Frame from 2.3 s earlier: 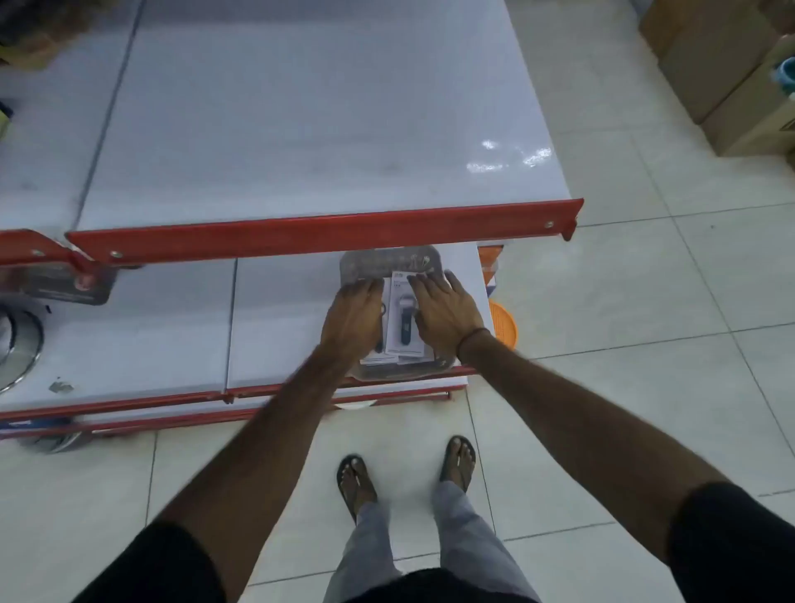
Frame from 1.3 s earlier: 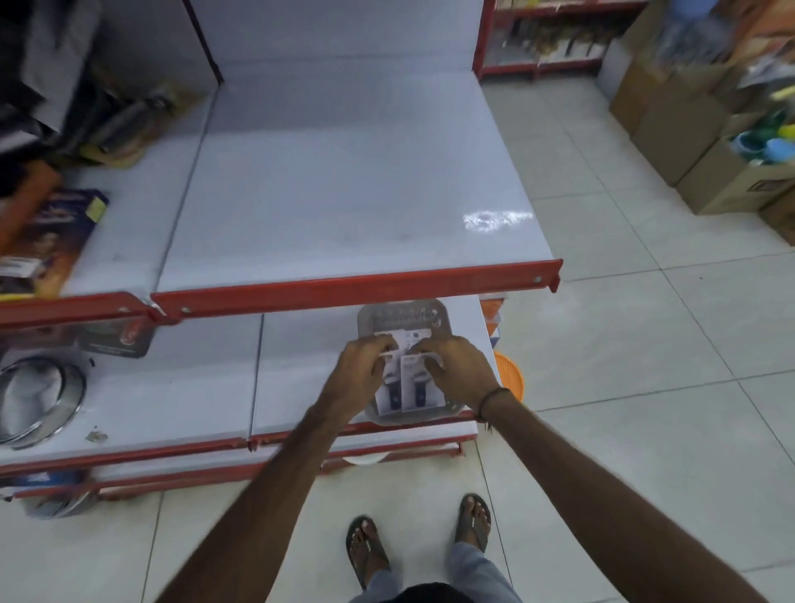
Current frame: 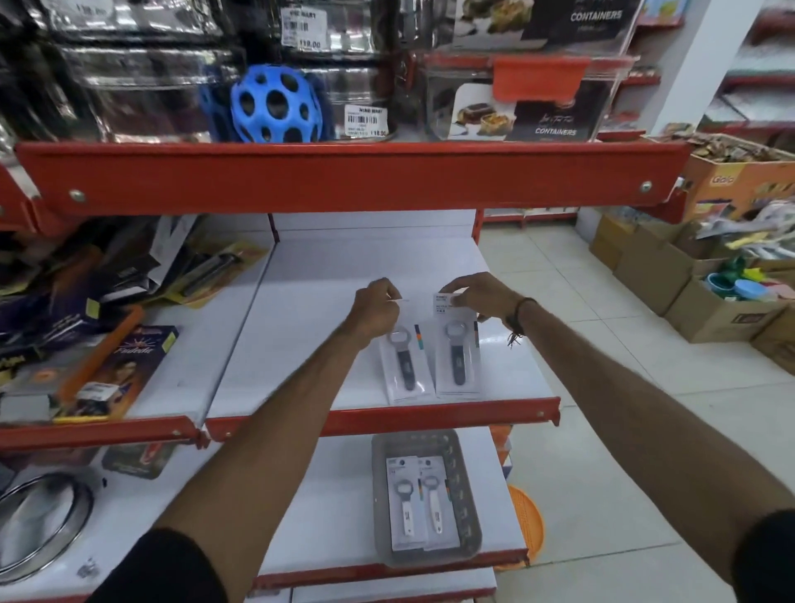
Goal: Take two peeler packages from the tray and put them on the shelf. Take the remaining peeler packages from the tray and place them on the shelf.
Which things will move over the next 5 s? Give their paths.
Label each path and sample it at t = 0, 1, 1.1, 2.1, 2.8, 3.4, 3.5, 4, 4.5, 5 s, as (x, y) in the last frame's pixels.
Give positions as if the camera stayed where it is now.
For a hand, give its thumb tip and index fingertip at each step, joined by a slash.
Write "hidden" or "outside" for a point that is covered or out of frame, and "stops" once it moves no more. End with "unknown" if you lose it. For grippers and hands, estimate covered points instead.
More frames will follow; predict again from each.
dark-handled peeler package: (404, 354) (428, 376) stops
dark-handled peeler package: (457, 348) (470, 381) stops
white-handled peeler package: (405, 502) (405, 502) (405, 502) (405, 502) (407, 524) (343, 417) (338, 381) (336, 365) (321, 366) (334, 366)
white-handled peeler package: (435, 500) (435, 500) (435, 500) (435, 500) (443, 520) (422, 403) (411, 370) (392, 357) (379, 357) (387, 359)
left hand: (388, 312)/(402, 306) (417, 416)/(424, 399) (425, 458)/(426, 444) (412, 486)/(409, 453) (399, 485)/(414, 465) (319, 352)/(349, 339) (313, 322)/(342, 313) (325, 315)/(344, 314) (311, 319)/(329, 318) (330, 319)/(341, 318)
right hand: (458, 302)/(443, 300) (463, 414)/(456, 403) (455, 455)/(450, 444) (424, 485)/(420, 447) (450, 488)/(431, 477) (425, 334)/(403, 327) (412, 307)/(390, 302) (393, 310)/(373, 311) (383, 314)/(365, 310) (384, 315)/(366, 313)

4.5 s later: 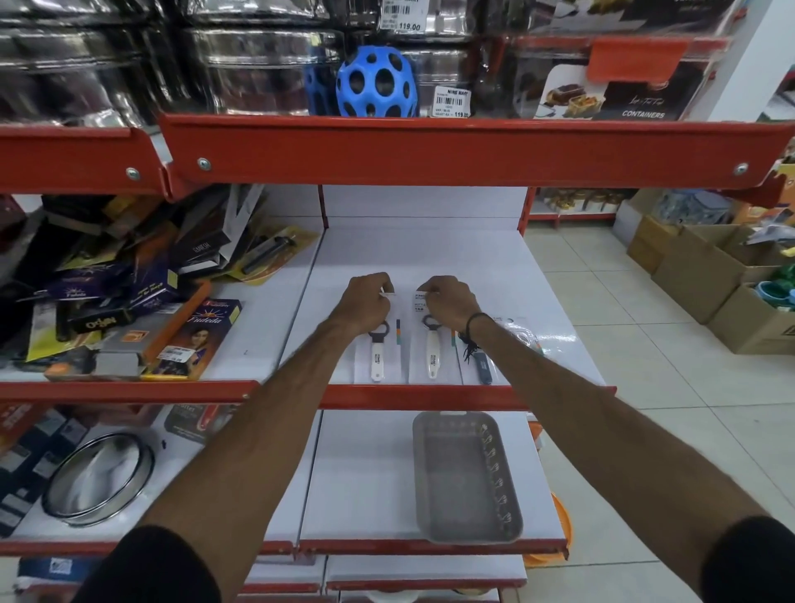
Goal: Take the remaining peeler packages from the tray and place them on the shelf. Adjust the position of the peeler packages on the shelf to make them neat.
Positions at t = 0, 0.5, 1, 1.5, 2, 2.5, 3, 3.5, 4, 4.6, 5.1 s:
white-handled peeler package: (378, 344) (390, 344) (392, 351) (391, 352) (394, 349) (398, 335) stops
left hand: (369, 299)/(385, 299) (387, 300)/(397, 299) (393, 346)/(391, 314) (390, 365)/(390, 328) (394, 365)/(393, 326) (446, 374)/(440, 334) (447, 375)/(440, 337) (495, 373)/(483, 329) (494, 379)/(483, 339) stops
right hand: (438, 297)/(419, 293) (439, 298)/(421, 296) (437, 327)/(438, 316) (432, 368)/(433, 336) (432, 366)/(433, 333) (487, 368)/(483, 339) (484, 372)/(482, 344) (536, 365)/(524, 327) (528, 377)/(514, 337) (534, 372)/(523, 338) (537, 372)/(524, 335)

